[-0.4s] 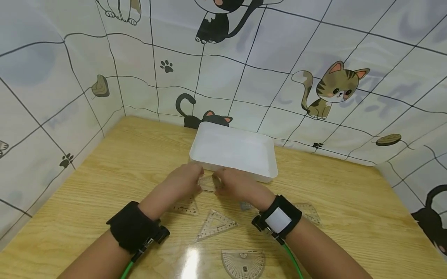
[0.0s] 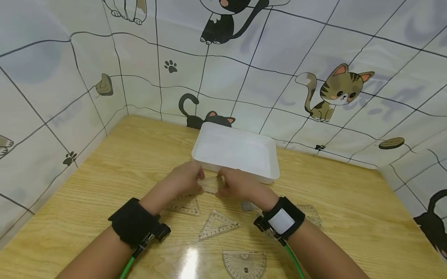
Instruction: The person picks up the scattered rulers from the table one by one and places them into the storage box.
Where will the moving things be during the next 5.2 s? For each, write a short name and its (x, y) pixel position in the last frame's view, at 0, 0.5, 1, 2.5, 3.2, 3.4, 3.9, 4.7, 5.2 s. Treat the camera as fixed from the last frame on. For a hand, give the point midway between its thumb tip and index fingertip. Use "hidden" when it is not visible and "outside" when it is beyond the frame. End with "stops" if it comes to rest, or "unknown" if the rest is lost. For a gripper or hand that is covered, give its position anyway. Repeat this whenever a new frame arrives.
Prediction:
small clear triangle ruler: (210, 184) (212, 183) (225, 171) (242, 160) (244, 162) (244, 162) (244, 162) hidden hidden
gray-blue tinted protractor: (248, 205) (248, 205) (248, 205) (248, 205) (255, 198) (257, 198) (259, 194) (241, 153) (240, 159)
left hand: (205, 185) (206, 184) (221, 173) (237, 159) (253, 206) (254, 206) (253, 198) (239, 156) (238, 160)
right hand: (219, 186) (220, 181) (235, 170) (253, 160) (268, 202) (269, 199) (267, 193) (251, 158) (248, 164)

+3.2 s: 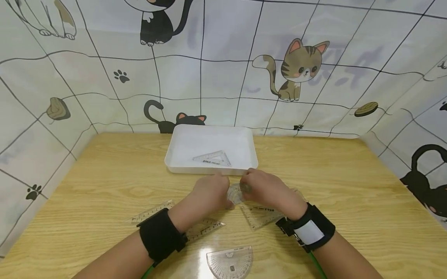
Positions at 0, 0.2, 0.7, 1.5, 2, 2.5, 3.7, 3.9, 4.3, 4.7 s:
gray-blue tinted protractor: (237, 193) (238, 192) (238, 189) (216, 150) (215, 156) stops
clear narrow triangle ruler: (286, 200) (286, 200) (286, 200) (286, 200) (286, 200) (286, 200) (293, 197) stops
left hand: (229, 203) (231, 202) (230, 194) (213, 153) (213, 158) (210, 157) (280, 200) stops
right hand: (246, 196) (247, 193) (243, 187) (225, 153) (224, 160) (250, 163) (299, 196) (299, 196) (299, 194) (298, 188)

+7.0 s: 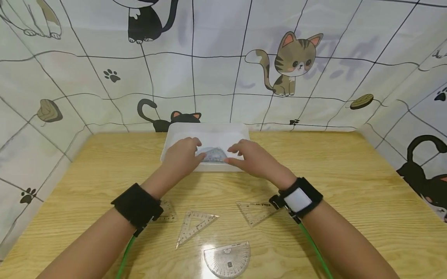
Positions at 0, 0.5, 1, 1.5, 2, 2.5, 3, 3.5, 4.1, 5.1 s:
clear triangle ruler with black logo: (254, 212) (255, 211) (257, 211) (257, 210) (252, 199) (227, 164) (212, 154) (210, 156) hidden hidden
left hand: (206, 153) (243, 205) (252, 217) (253, 216) (249, 202) (220, 170) (208, 154) (207, 158) (200, 173) (192, 220)
right hand: (230, 157) (268, 213) (270, 213) (269, 216) (264, 203) (236, 170) (221, 155) (218, 159) (219, 169) (202, 219)

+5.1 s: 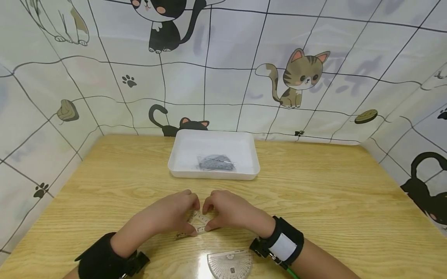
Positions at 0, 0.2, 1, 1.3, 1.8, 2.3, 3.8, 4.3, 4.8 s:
clear isosceles triangle ruler: (199, 222) (199, 222) (205, 204) (210, 188) (217, 159) (214, 160) hidden hidden hidden
left hand: (198, 224) (199, 223) (202, 205) (206, 193) (214, 163) (213, 162) (156, 219) stops
right hand: (208, 223) (209, 224) (215, 207) (216, 186) (222, 160) (219, 162) (174, 210) stops

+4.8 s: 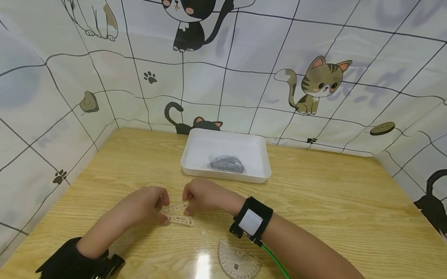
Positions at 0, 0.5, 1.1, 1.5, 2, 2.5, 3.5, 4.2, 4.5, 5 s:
long clear triangle ruler: (178, 215) (180, 216) (185, 208) (200, 189) (226, 159) (230, 162) (230, 163) hidden hidden hidden
clear protractor: (237, 261) (237, 261) (237, 261) (237, 261) (237, 261) (237, 261) (237, 261) (237, 259) (236, 257) (236, 252)
left hand: (170, 217) (170, 218) (175, 214) (191, 196) (218, 162) (225, 164) (226, 163) (231, 243) (231, 260) (229, 258)
right hand: (188, 209) (189, 211) (193, 201) (209, 188) (234, 160) (238, 162) (238, 166) (249, 244) (253, 264) (247, 261)

